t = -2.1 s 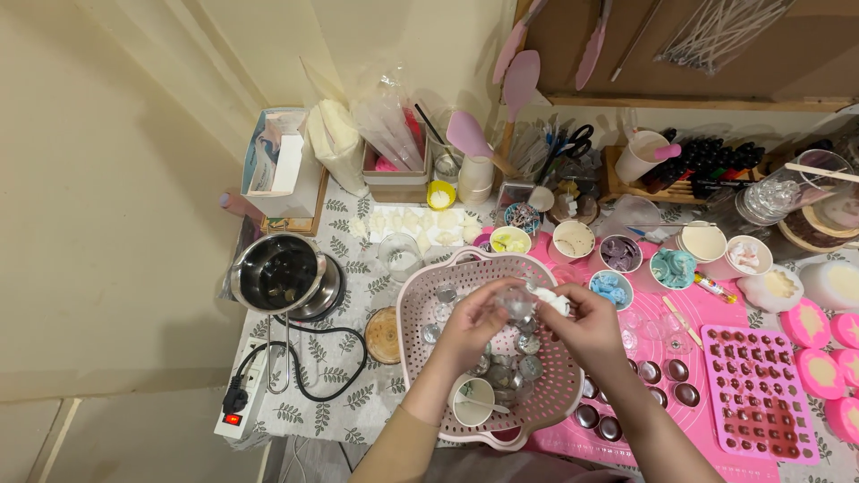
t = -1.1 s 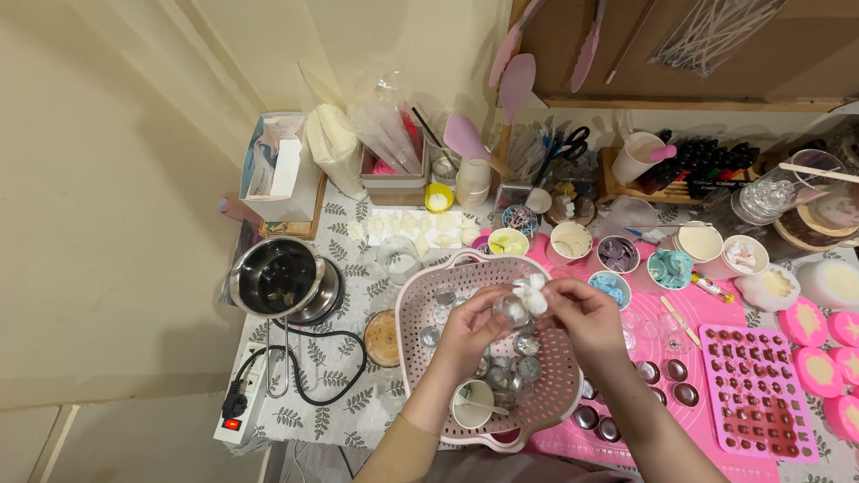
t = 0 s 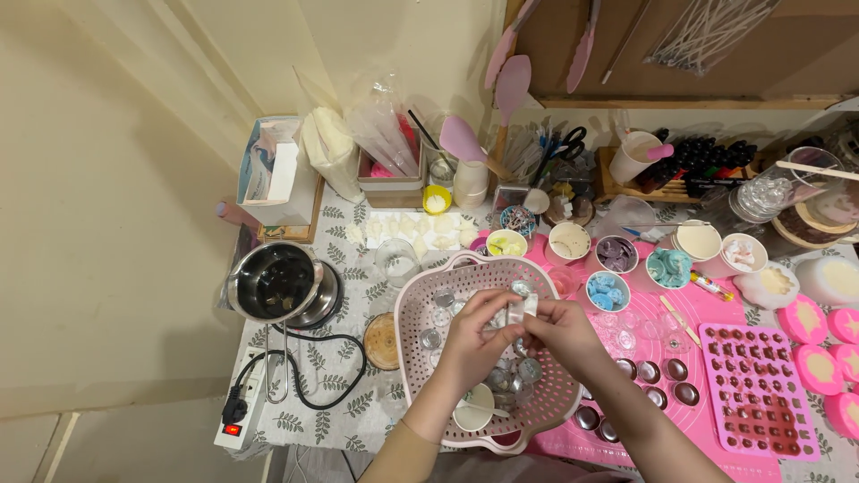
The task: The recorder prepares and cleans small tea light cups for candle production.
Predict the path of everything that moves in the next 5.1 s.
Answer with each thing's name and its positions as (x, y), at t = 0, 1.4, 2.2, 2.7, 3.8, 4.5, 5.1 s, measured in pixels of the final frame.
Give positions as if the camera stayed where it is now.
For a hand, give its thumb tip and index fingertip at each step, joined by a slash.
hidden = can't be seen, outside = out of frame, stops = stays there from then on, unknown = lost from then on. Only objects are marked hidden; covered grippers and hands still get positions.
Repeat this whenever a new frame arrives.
left hand: (519, 330)/(521, 302) (530, 333)/(506, 301) (528, 318)/(505, 298) (505, 308)/(499, 299) (514, 306)/(503, 308) (505, 304)/(506, 332) (501, 312)/(500, 342)
right hand: (522, 319)/(518, 326) (519, 326)/(514, 332) (522, 315)/(519, 324) (505, 325)/(497, 325) (521, 319)/(519, 326) (511, 330)/(516, 330) (508, 335)/(510, 315)

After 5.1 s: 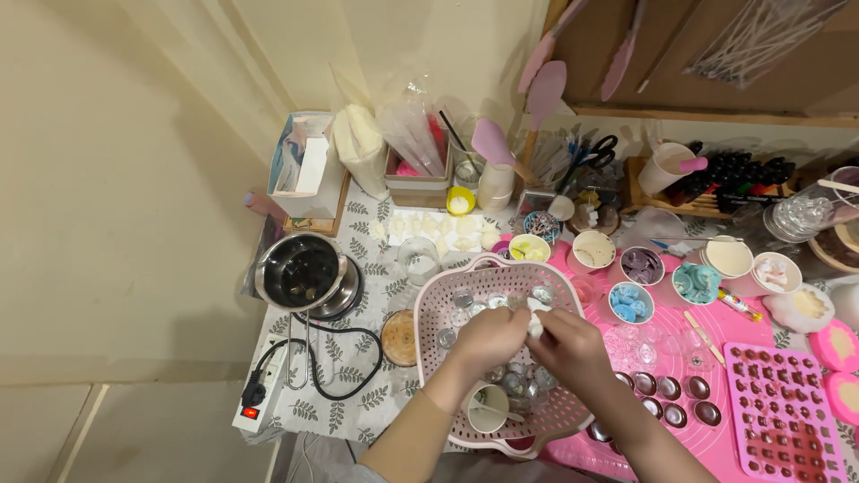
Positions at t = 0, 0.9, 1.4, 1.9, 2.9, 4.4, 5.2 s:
crumpled white tissue: (536, 319) (534, 308) (536, 314) (600, 293) (813, 378) (824, 380) (801, 379)
clear plastic tea light cup: hidden (520, 316) (516, 317) (511, 318) (664, 356) (627, 344) (639, 345)
left hand: (522, 312)/(520, 342) (514, 289)/(528, 331) (517, 303)/(519, 313) (492, 294)/(521, 311) (676, 377)/(673, 344) (636, 358)/(620, 329) (648, 358)/(631, 333)
right hand: (529, 336)/(532, 315) (528, 319)/(534, 313) (527, 332)/(533, 312) (599, 298)/(589, 288) (858, 382)/(827, 371) outside/(829, 367) (835, 374)/(803, 370)

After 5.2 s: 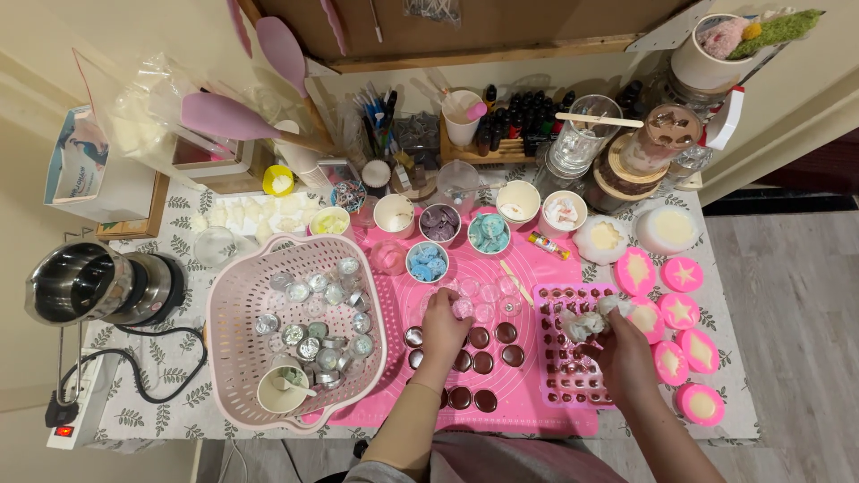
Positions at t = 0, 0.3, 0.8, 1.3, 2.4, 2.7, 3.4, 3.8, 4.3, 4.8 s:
clear plastic tea light cup: (490, 291) (490, 291) (490, 291) (490, 291) (469, 286) (473, 286) (473, 286) (473, 286) hidden hidden
left hand: (471, 319)/(454, 298) (474, 321)/(454, 299) (491, 321)/(475, 299) (459, 321)/(449, 303) (467, 322)/(471, 321) (449, 319)/(451, 318) (491, 314)/(495, 315) (470, 320)/(471, 320) (498, 299)/(501, 293) (482, 298)/(483, 298)
right hand: (616, 310)/(595, 310) (606, 309)/(587, 311) (602, 306)/(583, 310) (597, 306)/(578, 310) (603, 310)/(587, 317) (597, 308)/(580, 315) (612, 312)/(589, 315) (607, 309)/(587, 315) (601, 313)/(583, 323) (600, 314)/(582, 322)

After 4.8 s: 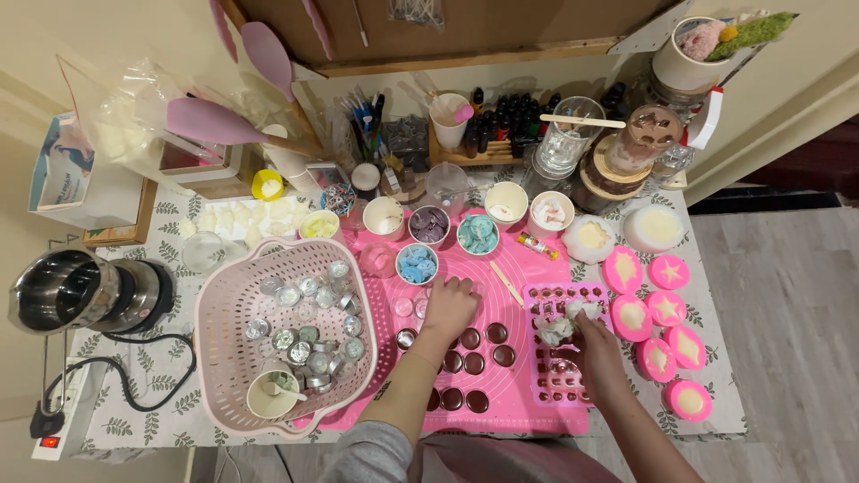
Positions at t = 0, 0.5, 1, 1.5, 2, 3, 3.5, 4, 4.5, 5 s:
crumpled white tissue: (562, 325) (560, 325) (465, 290) (365, 332) (333, 352) (374, 326) (332, 316) (291, 328) (293, 327) (273, 326)
left hand: (468, 302)/(469, 301) (464, 302)/(465, 299) (457, 324)/(448, 304) (350, 340)/(352, 338) (327, 361)/(331, 354) (315, 329)/(309, 326) (298, 342)/(289, 305) (296, 348)/(293, 312) (293, 352)/(296, 324) (284, 347)/(289, 327)
right hand: (582, 313)/(566, 322) (579, 312)/(562, 321) (469, 291)/(458, 289) (375, 347)/(374, 325) (336, 369)/(334, 353) (382, 322)/(382, 312) (340, 315)/(338, 302) (308, 344)/(290, 323) (302, 335)/(301, 323) (285, 338)/(276, 317)

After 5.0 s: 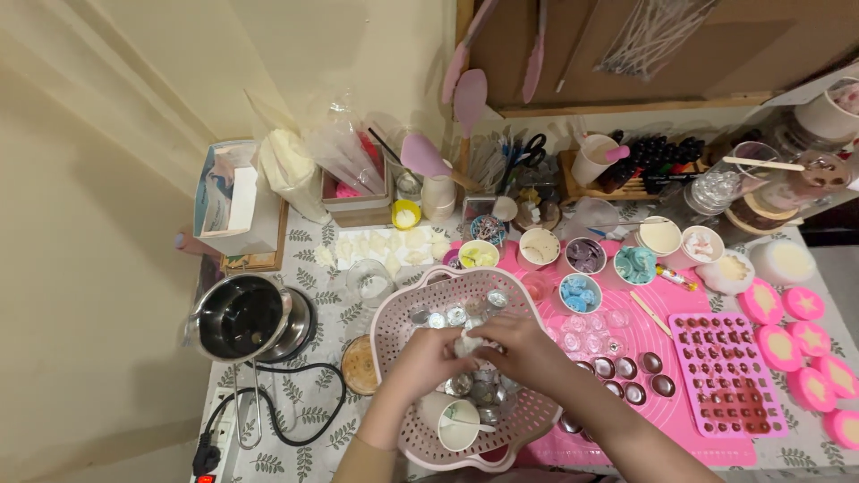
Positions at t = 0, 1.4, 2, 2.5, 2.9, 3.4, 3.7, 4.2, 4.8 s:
crumpled white tissue: (468, 343) (477, 345) (479, 333) (477, 314) (472, 339) (473, 311) (461, 327) (459, 332) (463, 319)
left hand: (472, 366)/(471, 345) (483, 366)/(485, 356) (482, 350)/(480, 338) (485, 336)/(479, 310) (477, 355)/(475, 348) (477, 334)/(464, 310) (469, 342)/(466, 315) (470, 352)/(472, 340) (468, 338)/(457, 306)
right hand: (480, 356)/(472, 334) (491, 349)/(482, 338) (494, 347)/(482, 331) (481, 311)/(483, 316) (486, 344)/(476, 330) (480, 313)/(482, 324) (477, 334)/(456, 315) (474, 345)/(463, 328) (474, 319)/(470, 322)

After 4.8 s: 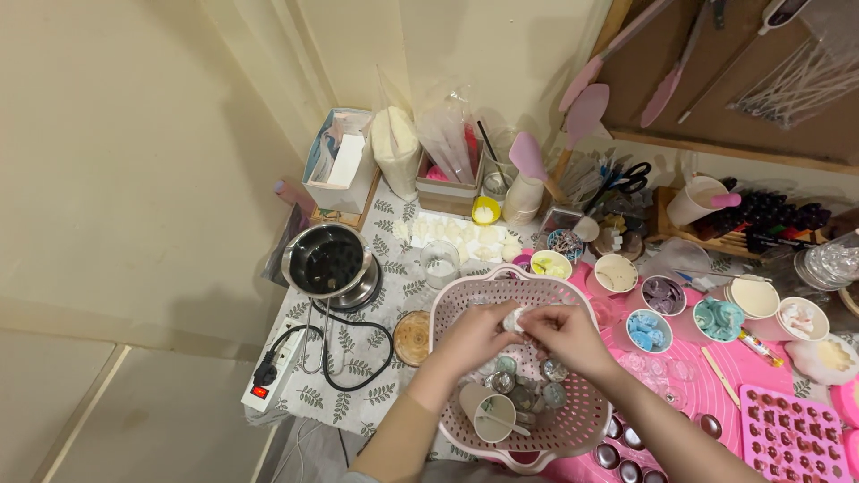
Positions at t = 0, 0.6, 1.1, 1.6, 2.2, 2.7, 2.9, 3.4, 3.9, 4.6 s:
crumpled white tissue: (515, 321) (515, 327) (522, 321) (553, 319) (631, 366) (788, 404) (795, 411) (781, 403) (695, 382) (570, 364)
clear plastic tea light cup: hidden hidden (509, 324) (510, 327) (610, 353) (720, 385) hidden hidden hidden hidden
left hand: (519, 338)/(516, 304) (518, 348)/(519, 329) (513, 342)/(515, 307) (520, 344)/(511, 307) (621, 370)/(620, 335) (715, 397)/(730, 374) (708, 395)/(716, 385) (697, 400)/(704, 383) (707, 407)/(695, 374) (502, 342)/(492, 326)
right hand: (527, 323)/(521, 325) (527, 334)/(529, 333) (534, 321)/(535, 329) (573, 322)/(564, 329) (648, 374)/(634, 371) (810, 421)/(794, 418) (820, 429)/(810, 433) (805, 418)/(787, 412) (705, 387)/(684, 376) (584, 368)/(574, 363)

